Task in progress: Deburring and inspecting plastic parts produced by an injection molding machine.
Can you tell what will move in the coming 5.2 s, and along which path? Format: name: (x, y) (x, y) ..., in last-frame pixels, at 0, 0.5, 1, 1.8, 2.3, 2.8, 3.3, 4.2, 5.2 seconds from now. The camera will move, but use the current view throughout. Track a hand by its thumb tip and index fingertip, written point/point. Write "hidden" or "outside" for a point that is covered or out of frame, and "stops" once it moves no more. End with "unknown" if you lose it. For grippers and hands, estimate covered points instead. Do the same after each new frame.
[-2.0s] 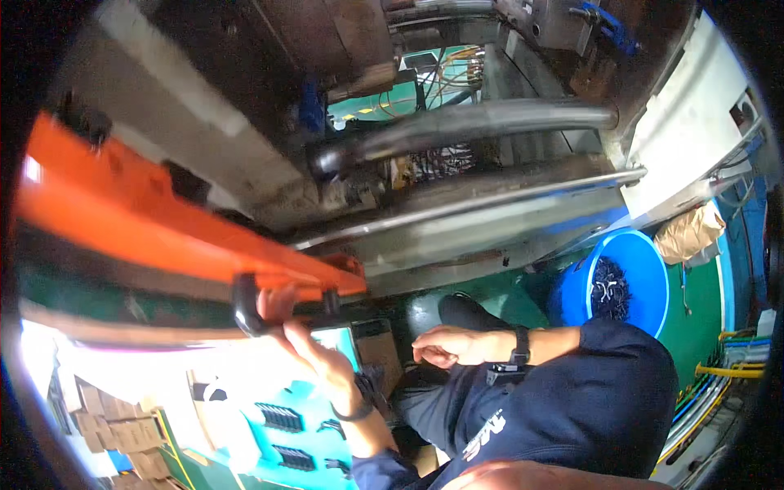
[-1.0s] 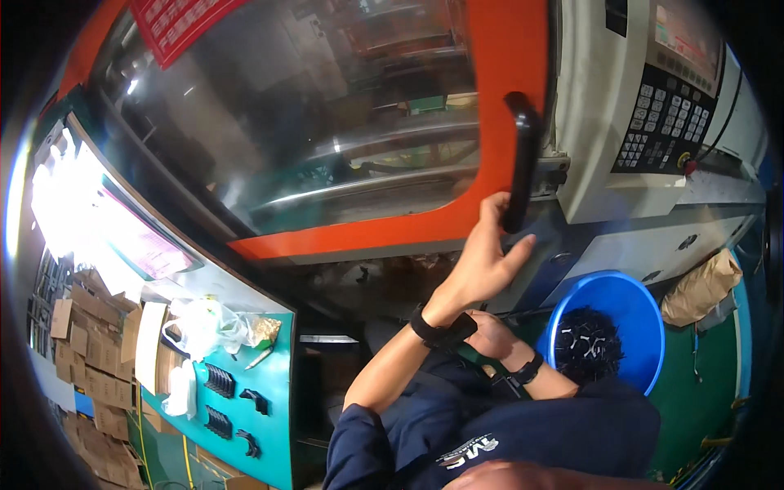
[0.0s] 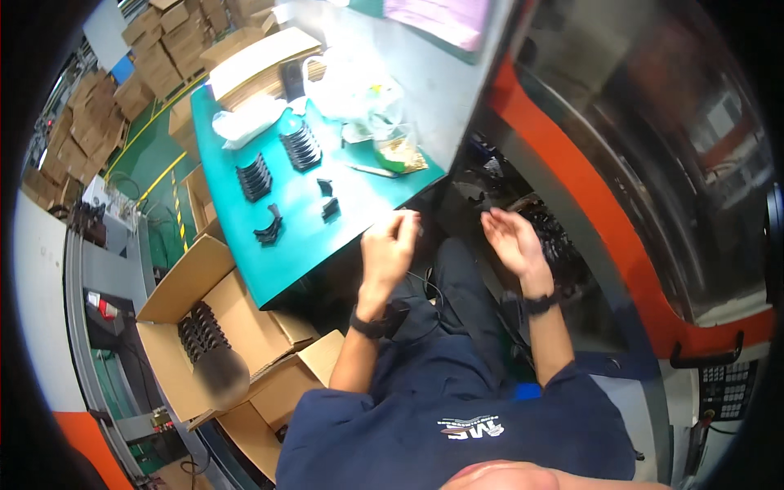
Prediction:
metal deburring knife: (372, 170) (372, 170) (362, 167) (416, 194) (432, 219) (429, 226) (421, 241) (421, 261) (412, 236)
curved black plastic clamp: (331, 206) (331, 206) (334, 204) (379, 221) (390, 246) (378, 240) (380, 258) (384, 267) (354, 259)
left hand: (411, 218)/(413, 216) (341, 205)/(326, 197) (348, 205)/(340, 199) (384, 240)/(353, 202) (395, 270)/(349, 232) (375, 267)/(336, 240) (369, 266)/(354, 245) (348, 261)/(366, 251) (358, 265)/(371, 259)
right hand: (504, 213)/(494, 213) (411, 110)/(410, 125) (370, 172)/(368, 166) (395, 204)/(390, 217) (407, 234)/(397, 234) (435, 202)/(390, 229) (399, 263)/(390, 266) (397, 290)/(388, 284) (407, 248)/(402, 240)

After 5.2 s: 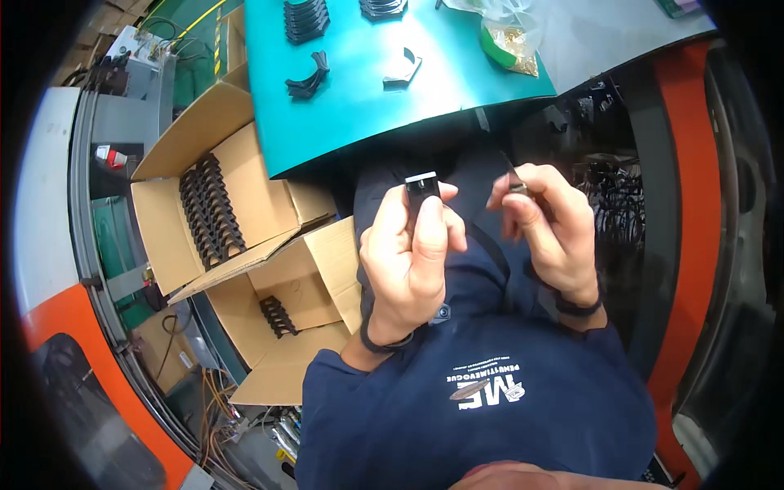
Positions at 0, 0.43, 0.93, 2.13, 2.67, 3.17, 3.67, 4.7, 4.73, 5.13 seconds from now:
metal deburring knife: (518, 185) (472, 202) (467, 204) (476, 199) (506, 190) (510, 189) (527, 187) (563, 172) (564, 176) (571, 194)
curved black plastic clamp: (423, 196) (427, 200) (422, 201) (417, 191) (378, 185) (395, 53) (387, 18) (401, 19) stops
curved black plastic clamp: (408, 73) (408, 73) (408, 73) (408, 73) (408, 73) (408, 73) (408, 73) (477, 207) stops
left hand: (424, 199)/(444, 190) (432, 212)/(437, 199) (426, 205)/(431, 208) (412, 196)/(428, 210) (368, 181)/(399, 195) (386, 62)/(386, 50) (382, 24)/(380, 9) (496, 223)/(452, 148) (496, 227)/(451, 151) (491, 225)/(441, 154)
right hand: (503, 199)/(499, 181) (458, 214)/(474, 164) (454, 217)/(469, 175) (461, 210)/(477, 174) (500, 194)/(508, 176) (509, 191)/(514, 175) (526, 188)/(531, 176) (531, 171)/(512, 160) (534, 174)/(513, 160) (536, 196)/(515, 165)

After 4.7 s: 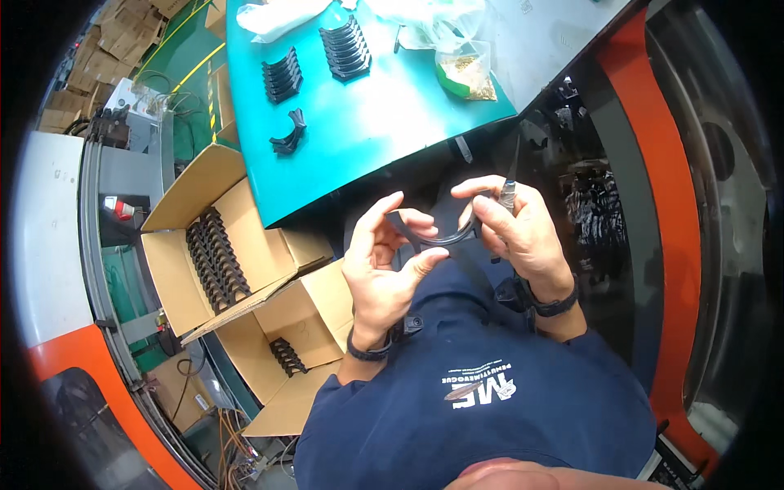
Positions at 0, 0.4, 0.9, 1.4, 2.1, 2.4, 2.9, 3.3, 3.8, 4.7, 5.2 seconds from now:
metal deburring knife: (507, 194) (515, 209) (512, 214) (498, 215) (481, 234) (488, 217) (467, 246) (483, 220) (462, 226) (467, 224) (478, 218)
curved black plastic clamp: (435, 239) (437, 239) (440, 246) (427, 226) (422, 223) (444, 227) (421, 210) (391, 237) (391, 253) (393, 255) (380, 244)
left hand: (448, 251)/(396, 191) (441, 251)/(388, 195) (391, 234)/(401, 209) (409, 230)/(386, 190) (425, 236)/(406, 194) (387, 218)/(406, 188) (422, 210)/(433, 198) (405, 238)/(414, 231) (415, 243)/(408, 242) (414, 240)/(412, 251) (388, 243)/(401, 250)
right hand: (475, 197)/(458, 188) (477, 218)/(460, 193) (469, 235)/(463, 211) (479, 215)/(450, 212) (438, 259)/(435, 228) (452, 229)/(444, 232) (431, 244)/(438, 214) (461, 237)/(472, 193) (445, 242)/(460, 197) (448, 239)/(465, 197) (456, 231)/(473, 194)

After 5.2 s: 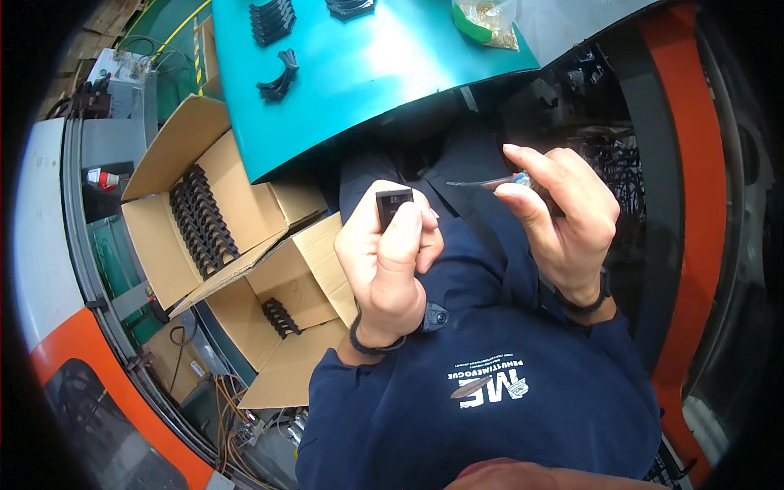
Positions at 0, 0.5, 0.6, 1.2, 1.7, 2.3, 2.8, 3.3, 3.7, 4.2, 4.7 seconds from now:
metal deburring knife: (518, 180) (490, 191) (490, 191) (498, 185) (482, 194) (456, 196) stops
curved black plastic clamp: (393, 206) (398, 219) (397, 219) (397, 220) (402, 214) (399, 215) (400, 216) (401, 217) (402, 224) (403, 227) (409, 226)
left hand: (409, 207)/(422, 215) (430, 209)/(422, 215) (430, 207)/(422, 214) (427, 201)/(428, 217) (420, 206)/(427, 216) (420, 209)/(425, 219) (419, 212)/(423, 221) (420, 209)/(424, 217) (440, 196)/(423, 216) stops
right hand: (489, 193)/(515, 151) (467, 206)/(495, 162) (467, 205)/(494, 163) (476, 207)/(494, 149) (481, 200)/(463, 156) (467, 204)/(484, 200) (469, 204)/(490, 199) (467, 204)/(488, 199) (461, 209)/(489, 207) (460, 210)/(480, 202) (462, 206)/(478, 200)

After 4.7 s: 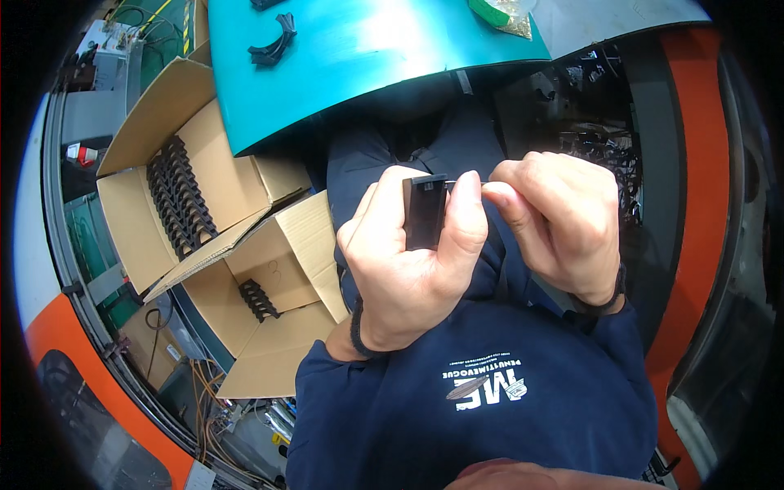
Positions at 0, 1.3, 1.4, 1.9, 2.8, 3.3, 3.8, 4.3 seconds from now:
metal deburring knife: (485, 184) (483, 187) (483, 187) (503, 187) (502, 179) stops
curved black plastic clamp: (425, 212) (426, 212) (426, 212) (407, 210) stops
left hand: (470, 184)/(443, 196) (467, 186)/(443, 196) (467, 186)/(442, 196) (440, 183)/(433, 203) (444, 194)/(431, 196) (444, 192)/(432, 199) (445, 185)/(436, 200) (446, 177)/(433, 200)
right hand: (485, 194)/(505, 189) (492, 195)/(503, 189) (493, 196)/(504, 190) (495, 195)/(505, 187) (479, 196)/(493, 118) (475, 195)/(488, 121) stops

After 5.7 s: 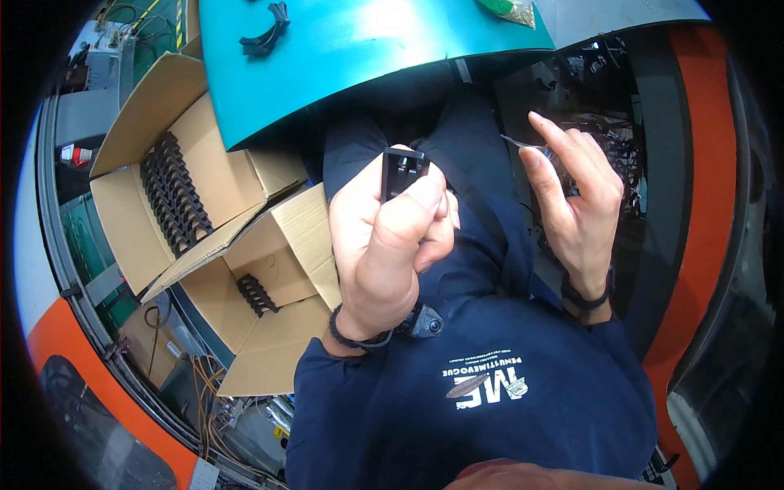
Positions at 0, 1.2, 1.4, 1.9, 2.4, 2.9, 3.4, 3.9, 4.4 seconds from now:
metal deburring knife: (540, 151) (544, 154) (539, 143) (530, 140) (543, 127) (583, 130) (600, 144) (591, 150) (595, 173)
curved black plastic clamp: (403, 174) outside outside outside stops
curved black plastic clamp: (266, 33) (266, 33) (266, 33) (278, 17) (301, 15) (537, 113) (518, 162) (503, 144) (481, 148)
left hand: (422, 175)/(434, 207) outside outside (294, 8)/outside (314, 33)/(315, 9) (491, 161)/(522, 146) (525, 189)/(458, 76) (494, 167)/(446, 80) (463, 144)/(448, 100)
right hand: (521, 155)/(536, 121) (537, 152)/(546, 136) (532, 143)/(541, 127) (524, 143)/(532, 123) (531, 127)/(523, 113) (546, 115)/(537, 116) (586, 123)/(548, 129) (544, 140)/(539, 109) (577, 174)/(533, 118)

